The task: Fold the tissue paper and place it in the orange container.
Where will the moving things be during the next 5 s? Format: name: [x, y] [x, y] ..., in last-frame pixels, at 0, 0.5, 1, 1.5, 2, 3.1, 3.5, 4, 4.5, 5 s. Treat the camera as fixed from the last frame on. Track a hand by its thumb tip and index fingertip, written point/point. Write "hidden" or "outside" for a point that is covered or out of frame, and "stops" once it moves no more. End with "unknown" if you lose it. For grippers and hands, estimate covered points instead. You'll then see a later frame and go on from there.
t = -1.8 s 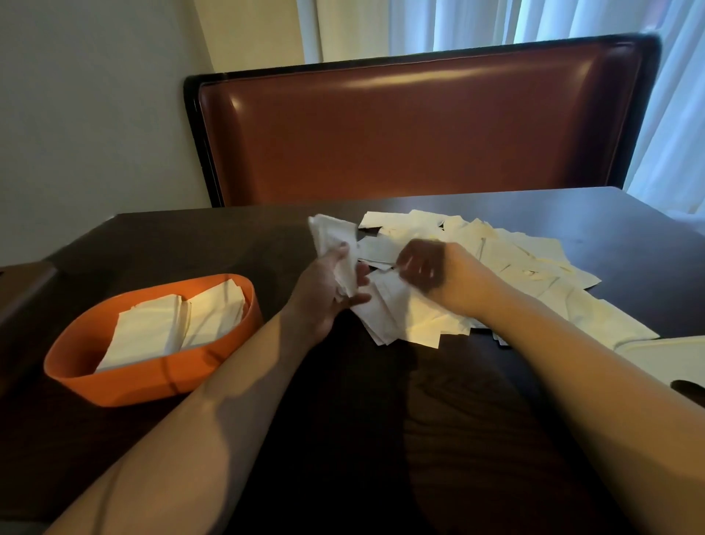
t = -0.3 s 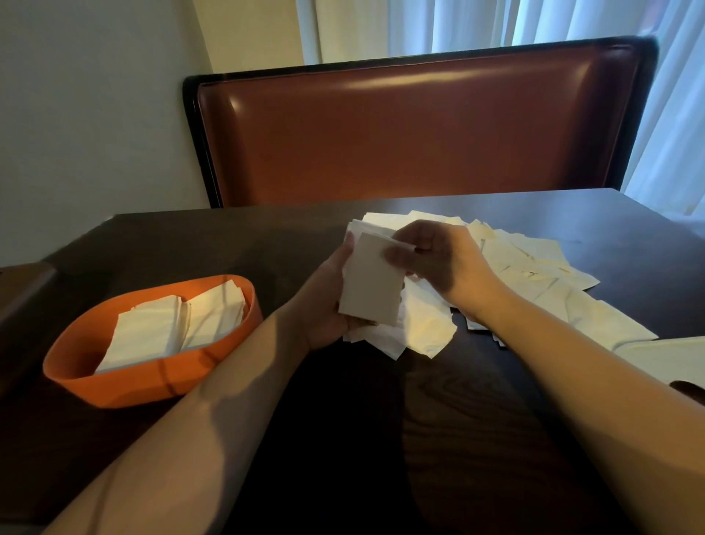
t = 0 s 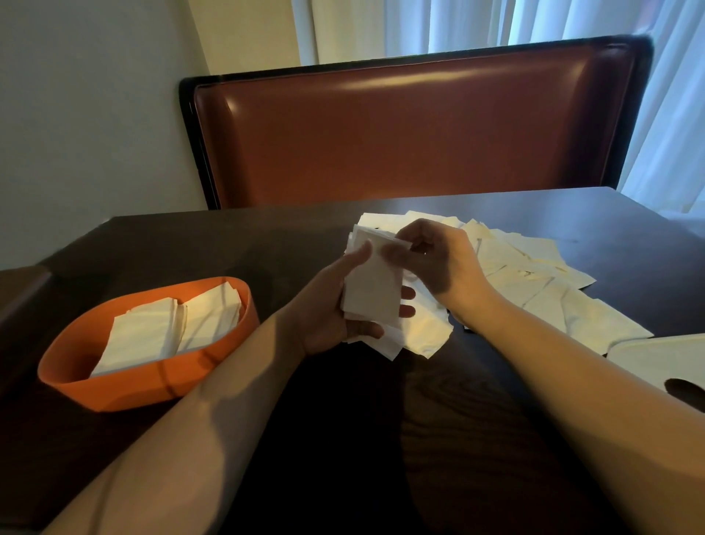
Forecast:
stack of folded white tissues: [369, 274] [335, 251] [323, 251] [344, 252] [306, 237] [345, 242] [346, 249] [365, 268] [367, 270] [371, 269]
white tissue: [384, 340] [381, 317] [393, 282] [405, 260] [369, 275] [391, 275] [370, 270] stops
left hand: [366, 244]/[398, 264] [337, 225]/[350, 233] [340, 230]/[341, 237] [325, 220]/[366, 236] [345, 251]/[334, 240] [371, 268]/[375, 249] [371, 260]/[376, 257] [333, 224]/[399, 248] [335, 224]/[401, 249] [379, 267]/[393, 268]
right hand: [386, 245]/[392, 246] [388, 295]/[416, 281] [401, 255]/[402, 257] [402, 234]/[390, 235] [396, 254]/[394, 255] [392, 251]/[389, 244] [382, 241]/[383, 236] [393, 240]/[391, 236] [389, 240]/[392, 242] [397, 229]/[391, 242]

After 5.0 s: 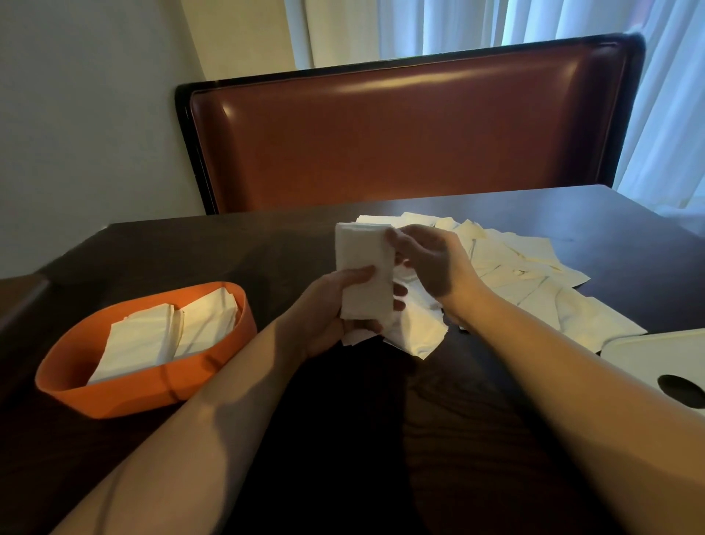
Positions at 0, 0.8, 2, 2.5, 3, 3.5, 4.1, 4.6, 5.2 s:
stack of folded white tissues: [366, 271] [304, 250] [362, 275] [335, 259] [321, 257] [345, 251] [303, 244] [326, 244] [339, 271]
white tissue: [361, 334] [376, 337] [372, 276] hidden hidden hidden hidden hidden hidden
white tissue: hidden hidden hidden [395, 315] [385, 292] [382, 280] [376, 260] [381, 265] [389, 260]
left hand: [374, 270]/[388, 270] [316, 248]/[323, 241] [343, 236]/[398, 261] [335, 237]/[355, 234] [338, 241]/[342, 237] [377, 289]/[383, 263] [346, 258]/[336, 239] [365, 265]/[367, 253] [344, 238]/[378, 252]
right hand: [391, 231]/[385, 245] [360, 313]/[352, 293] [381, 236]/[381, 239] [393, 312]/[386, 295] [379, 259]/[380, 255] [380, 263]/[386, 264] [396, 252]/[392, 251] [386, 239]/[385, 239] [392, 224]/[382, 216]

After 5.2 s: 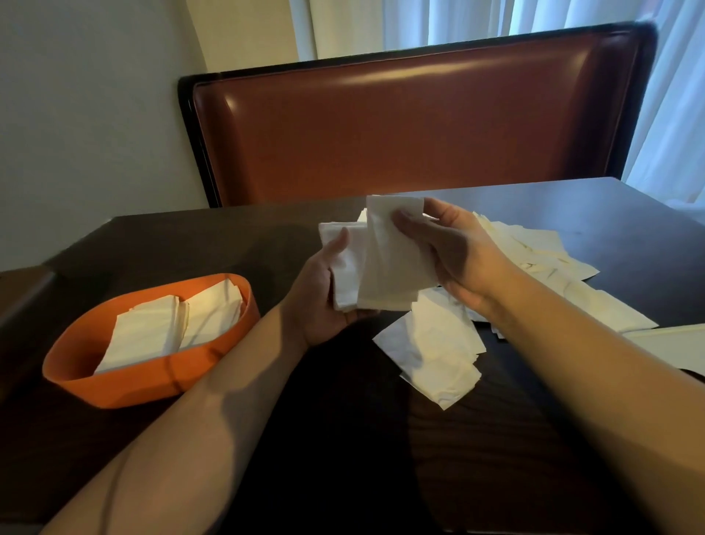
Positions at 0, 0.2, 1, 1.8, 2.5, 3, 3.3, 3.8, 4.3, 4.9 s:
stack of folded white tissues: [345, 263] [371, 273] [350, 265] [362, 278] [358, 275] [341, 258] [334, 247] [323, 243] [348, 251] [355, 242]
white tissue: [395, 252] [385, 262] [394, 243] [389, 245] [385, 248] [386, 258] [388, 247] [383, 271] [404, 241] [412, 259]
left hand: [350, 230]/[384, 243] [354, 226]/[413, 253] [343, 223]/[385, 239] [345, 229]/[400, 254] [380, 285]/[389, 274] [358, 234]/[383, 240] [367, 254]/[365, 239] [362, 259]/[357, 228] [369, 242]/[379, 245] [393, 280]/[395, 244]
right hand: [398, 214]/[388, 207] [390, 219]/[389, 217] [400, 205]/[389, 194] [400, 208]/[390, 205] [402, 211]/[392, 204] [394, 220]/[388, 222] [400, 204]/[396, 204] [392, 235]/[386, 234] [414, 195]/[397, 188] [433, 222]/[435, 221]

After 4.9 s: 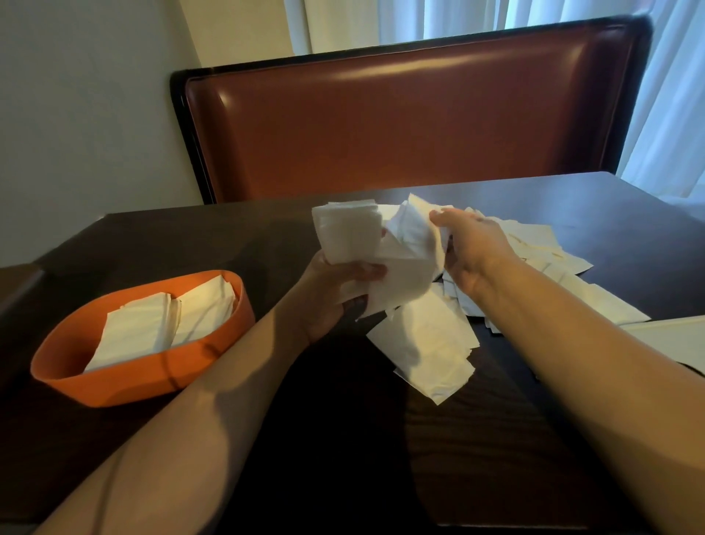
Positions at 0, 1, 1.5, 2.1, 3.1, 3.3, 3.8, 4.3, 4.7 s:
stack of folded white tissues: [348, 237] [363, 263] [332, 250] [327, 252] [363, 265] [356, 257] [335, 249] stops
white tissue: [405, 254] [365, 263] hidden hidden hidden hidden hidden hidden hidden
white tissue: hidden [416, 288] [399, 278] [394, 272] [371, 261] [367, 253] [343, 240] hidden hidden
white tissue: hidden hidden [443, 317] [443, 317] [443, 317] [443, 317] [443, 317] [411, 296] [408, 284]
left hand: [386, 275]/[388, 239] [333, 219]/[388, 238] [339, 223]/[352, 228] [340, 229]/[347, 237] [365, 236]/[385, 250] [348, 222]/[376, 239] [340, 225]/[352, 228] [343, 227]/[355, 235] [342, 227]/[351, 235]
right hand: [427, 216]/[429, 216] [377, 226]/[374, 224] [397, 255]/[410, 256] [396, 247]/[398, 246] [386, 219]/[385, 218] [395, 211]/[391, 212] [412, 299]/[425, 283] [394, 266]/[407, 263] [400, 255]/[401, 252]

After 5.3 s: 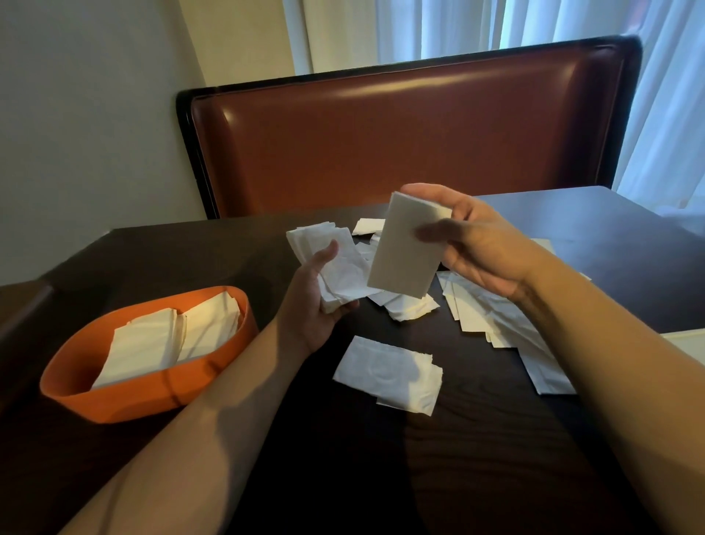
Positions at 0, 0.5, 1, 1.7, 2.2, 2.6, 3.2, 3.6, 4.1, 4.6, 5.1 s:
stack of folded white tissues: [331, 264] [347, 268] [342, 267] [346, 270] [351, 275] [354, 273] [351, 250] [376, 285] [346, 233] [211, 282] [197, 326]
white tissue: [409, 245] [378, 279] [375, 269] [366, 271] [360, 268] [357, 272] hidden hidden hidden hidden hidden
left hand: [343, 243]/[351, 248] [349, 240]/[373, 252] [340, 236]/[366, 252] [337, 240]/[367, 249] [336, 239]/[367, 252] [337, 237]/[374, 248] [349, 238]/[359, 232] [359, 293]/[361, 260] [325, 215]/[320, 205] [185, 287]/[172, 274] [187, 339]/[176, 296]
right hand: [417, 232]/[401, 196] [380, 254]/[384, 250] [387, 249]/[389, 242] [384, 252]/[383, 250] [374, 252]/[377, 250] [381, 245]/[383, 229] [365, 276]/[371, 276] [384, 292]/[385, 273] [358, 221]/[349, 221] [216, 247]/[222, 228] [195, 306]/[188, 289]

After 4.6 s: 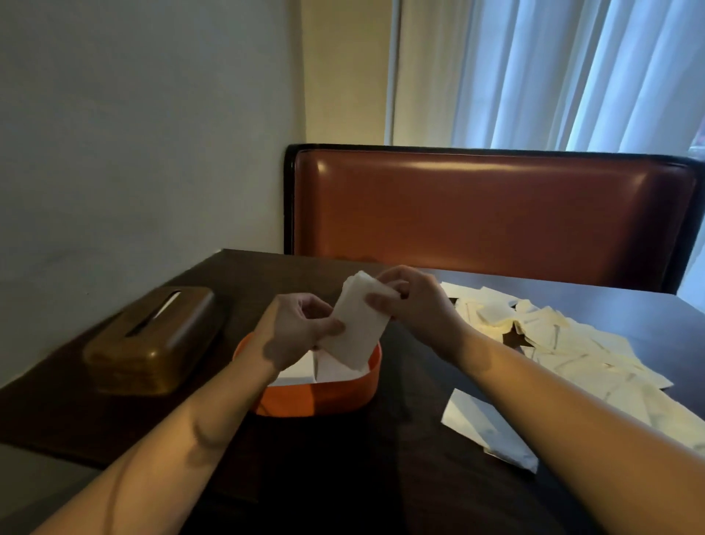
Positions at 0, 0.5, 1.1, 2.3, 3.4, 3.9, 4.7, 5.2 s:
stack of folded white tissues: [358, 320] [336, 352] stops
white tissue: [488, 430] [488, 430] [485, 429] [454, 334] [450, 346] [447, 348] [449, 323] [415, 311]
white tissue: [483, 355] [483, 355] [478, 349] [513, 330] [467, 351] [471, 351] [458, 324] [424, 310]
left hand: [346, 321]/[337, 309] [339, 362]/[328, 325] [465, 397]/[453, 387] [456, 303]/[470, 312] [450, 313]/[467, 318] [456, 312]/[469, 321] [471, 323]/[480, 327] [434, 303]/[433, 290]
right hand: [372, 295]/[375, 281] [340, 336]/[335, 321] [465, 312]/[477, 320] [516, 311]/[500, 304] [475, 330]/[479, 314] [477, 325]/[482, 324] [503, 307]/[498, 305] [468, 354]/[471, 355]

